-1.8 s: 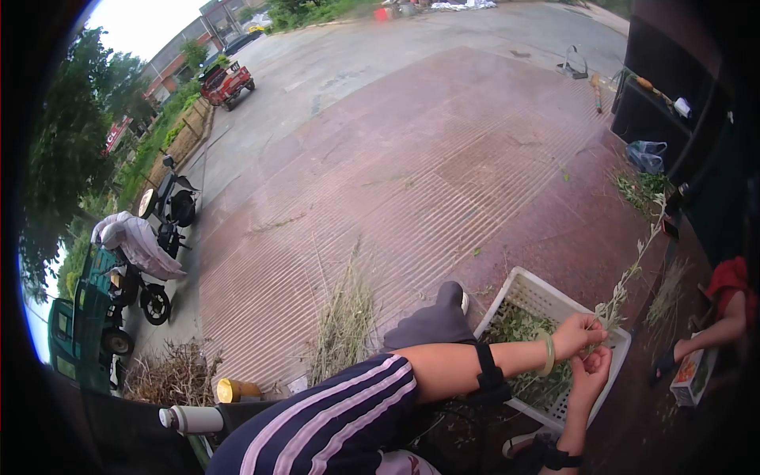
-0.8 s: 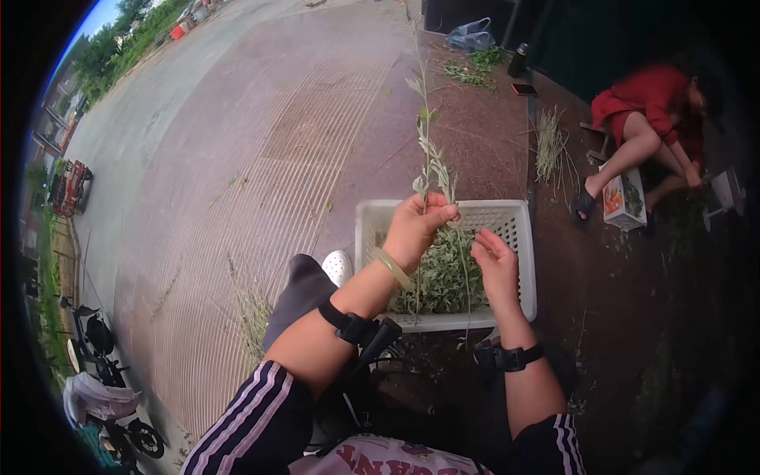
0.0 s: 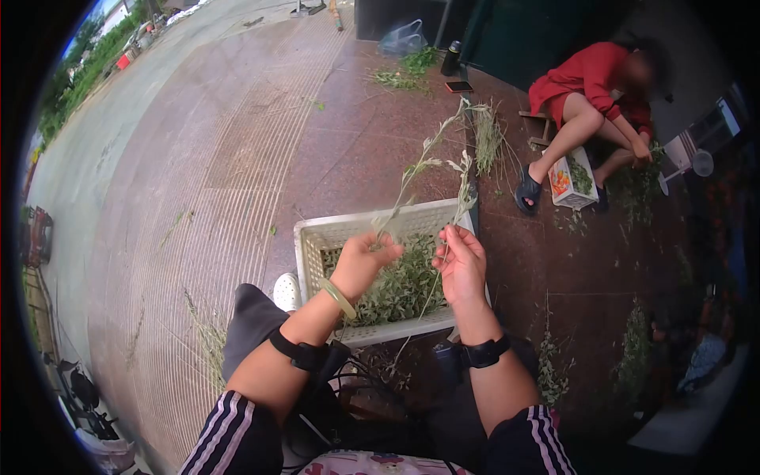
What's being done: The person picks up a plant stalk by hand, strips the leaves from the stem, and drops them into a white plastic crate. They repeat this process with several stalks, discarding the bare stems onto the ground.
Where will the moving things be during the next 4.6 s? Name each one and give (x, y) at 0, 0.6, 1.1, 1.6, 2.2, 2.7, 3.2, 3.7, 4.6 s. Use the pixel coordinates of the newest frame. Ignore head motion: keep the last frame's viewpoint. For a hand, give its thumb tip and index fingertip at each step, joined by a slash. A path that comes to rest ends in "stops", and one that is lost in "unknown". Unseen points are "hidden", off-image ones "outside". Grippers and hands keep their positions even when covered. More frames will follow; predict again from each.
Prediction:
leafy plant stalk: (389, 216) (378, 206) (398, 212) (396, 223) (378, 212) (402, 228) (400, 227) (372, 213) (390, 219)
left hand: (399, 251)/(394, 251) (394, 231)/(396, 233) (396, 243)/(394, 247) (397, 251)/(395, 248) (398, 233)/(400, 226) (402, 254)/(404, 248) (396, 253)/(394, 249) (380, 238)/(378, 227) (395, 240)/(395, 243)
right hand: (451, 231)/(448, 230) (410, 250)/(409, 247) (407, 250)/(405, 252) (478, 225)/(473, 227) (415, 251)/(408, 254) (412, 247)/(409, 247) (414, 246)/(410, 249) (440, 231)/(435, 235) (403, 249)/(403, 252)

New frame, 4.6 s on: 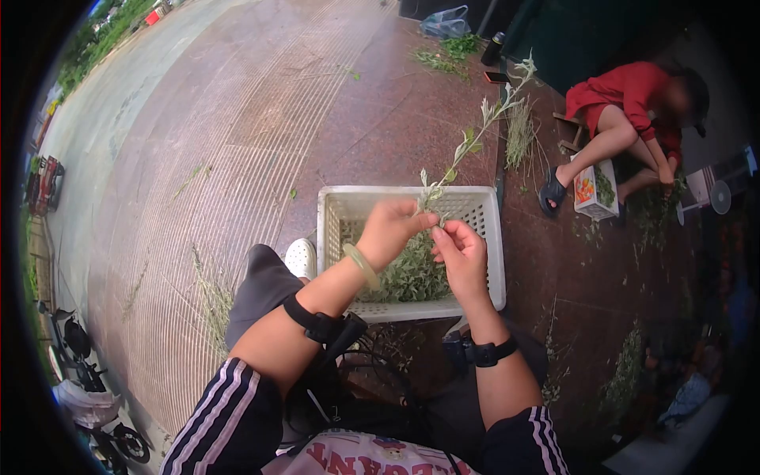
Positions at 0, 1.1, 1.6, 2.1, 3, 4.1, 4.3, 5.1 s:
leafy plant stalk: (430, 197) (429, 199) (405, 184) (419, 198) (432, 205) (419, 194) (439, 214) (443, 201)
left hand: (432, 219)/(432, 222) (437, 225)/(440, 221) (425, 204)/(425, 205) (432, 226)/(431, 227) (444, 232)/(441, 236) (437, 218)/(437, 211) (451, 243)/(457, 236) (443, 234)/(441, 235)
right hand: (438, 230)/(436, 233) (445, 224)/(443, 226) (436, 235)/(435, 236) (443, 224)/(440, 222) (459, 223)/(455, 217) (489, 217)/(482, 215) (471, 218)/(466, 215) (464, 226)/(468, 233)

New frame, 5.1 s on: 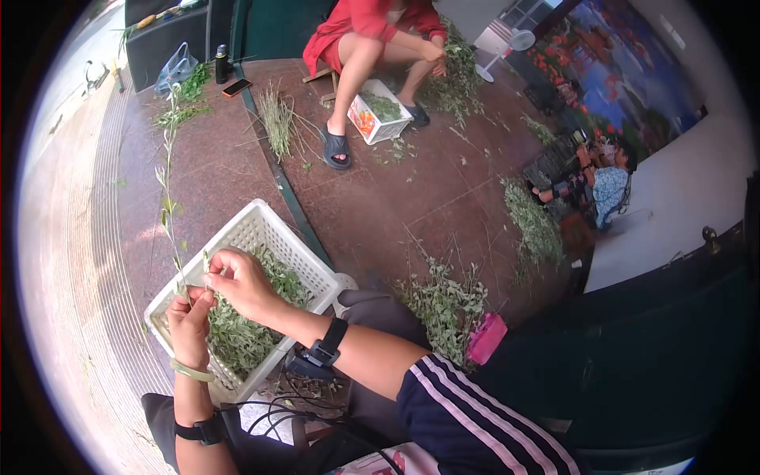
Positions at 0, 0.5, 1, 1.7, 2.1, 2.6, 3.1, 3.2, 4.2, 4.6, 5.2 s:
leafy plant stalk: (180, 271) (175, 276) (177, 281) (201, 277) (191, 283) (210, 282) (134, 289) (135, 291) (164, 242) (145, 237) (158, 290)
left hand: (205, 295)/(205, 296) (197, 293)/(197, 295) (203, 295)/(201, 292) (222, 296)/(223, 295) (215, 306)/(217, 303) (229, 307)/(228, 305) (147, 285)/(152, 288) (146, 285)/(150, 286) (168, 286)/(176, 284) (157, 286)/(163, 280) (152, 292)/(164, 284)
right hand: (208, 276)/(218, 277) (268, 199)/(270, 209) (216, 257)/(222, 261) (230, 241)/(232, 248) (236, 249)/(234, 252) (245, 228)/(246, 231) (228, 355)/(213, 327) (228, 369)/(212, 348) unknown

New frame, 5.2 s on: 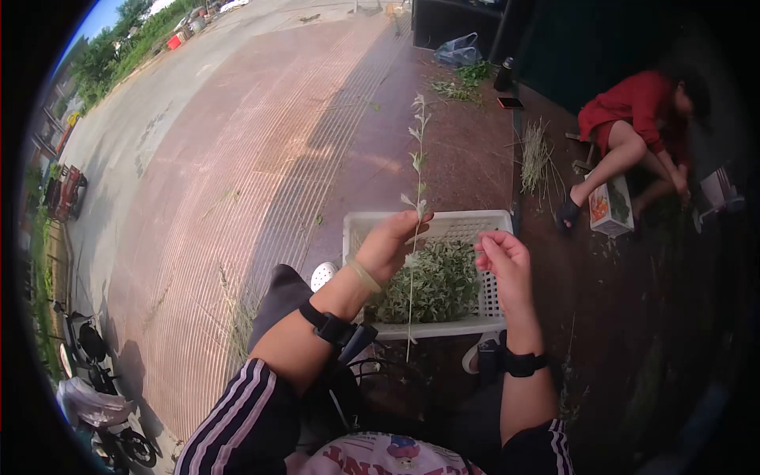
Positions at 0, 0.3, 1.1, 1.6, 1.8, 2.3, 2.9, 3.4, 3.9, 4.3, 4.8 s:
leafy plant stalk: (419, 216) (440, 230) (426, 196) (440, 206) (438, 206) (399, 193) (426, 210) (461, 236) (452, 222) (473, 248) (425, 215)
left hand: (415, 214)/(427, 216) (435, 223)/(447, 228) (426, 204)/(431, 209) (444, 221)/(446, 223) (441, 217)/(444, 220) (397, 189)/(398, 193) (428, 215)/(427, 216) (459, 255)/(462, 246) (448, 242)/(450, 239) (458, 275)/(469, 260) (426, 210)/(433, 206)
right hand: (487, 241)/(481, 237) (466, 258)/(462, 239) (464, 273)/(464, 264) (457, 263)/(460, 262) (460, 264)/(460, 262) (467, 262)/(465, 257) (484, 256)/(496, 232) (472, 264)/(473, 258) (474, 264)/(477, 248) (468, 266)/(470, 256) (443, 292)/(440, 286)

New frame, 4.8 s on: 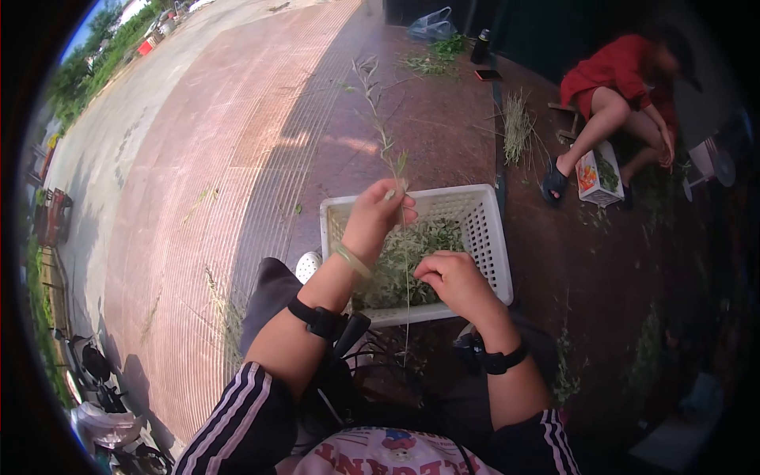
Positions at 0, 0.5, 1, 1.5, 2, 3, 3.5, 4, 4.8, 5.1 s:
leafy plant stalk: (399, 196) (316, 152) (424, 208) (388, 195) (351, 176) (348, 187) (405, 222) (360, 187) (382, 192) (385, 189)
left hand: (399, 190)/(407, 185) (317, 151)/(321, 141) (426, 211)/(425, 211) (387, 178)/(392, 173) (359, 171)/(358, 164) (329, 160)/(341, 153) (395, 190)/(411, 186) (325, 153)/(339, 141) (362, 166)/(366, 167) (365, 168)/(368, 171)
right hand: (425, 276)/(422, 270) (447, 247)/(454, 221) (441, 248)/(444, 231) (431, 255)/(435, 247) (415, 262)/(417, 255) (433, 255)/(433, 253) (419, 249)/(412, 248) (443, 241)/(441, 237) (420, 249)/(429, 224) (435, 235)/(434, 234)

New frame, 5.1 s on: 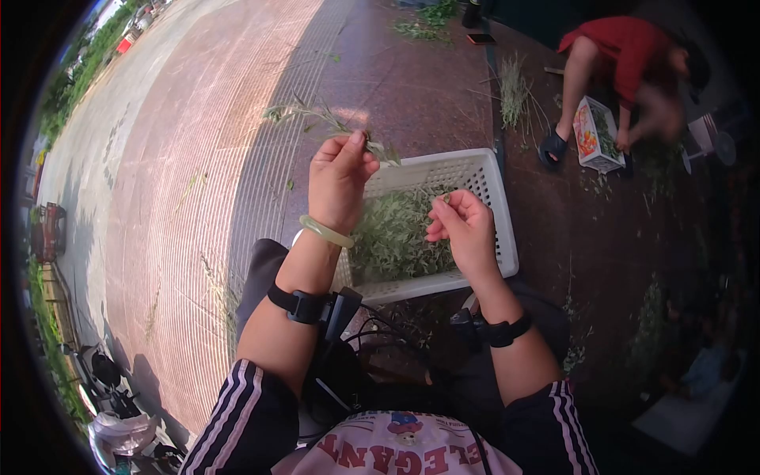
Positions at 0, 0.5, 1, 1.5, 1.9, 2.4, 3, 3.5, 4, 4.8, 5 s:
leafy plant stalk: (380, 157) (402, 196) (424, 193) (399, 175) (414, 195) (416, 190) (429, 194) (430, 197) (416, 186) (448, 208) (453, 210)
left hand: (356, 135)/(359, 137) (398, 161)/(389, 166) (419, 176)/(405, 182) (373, 144)/(366, 155) (404, 165)/(396, 171) (404, 166)/(405, 175) (411, 170)/(411, 172) (415, 177)/(410, 183) (393, 159)/(389, 166) (434, 202)/(433, 199) (443, 210)/(440, 209)
right hand: (436, 204)/(436, 203) (432, 208)/(434, 189) (439, 207)/(436, 207) (453, 201)/(453, 191) (444, 199)/(439, 205) (443, 199)/(438, 186) (450, 199)/(444, 204) (436, 202)/(436, 193) (473, 190)/(473, 184) (450, 196)/(445, 193) (453, 197)/(447, 196)

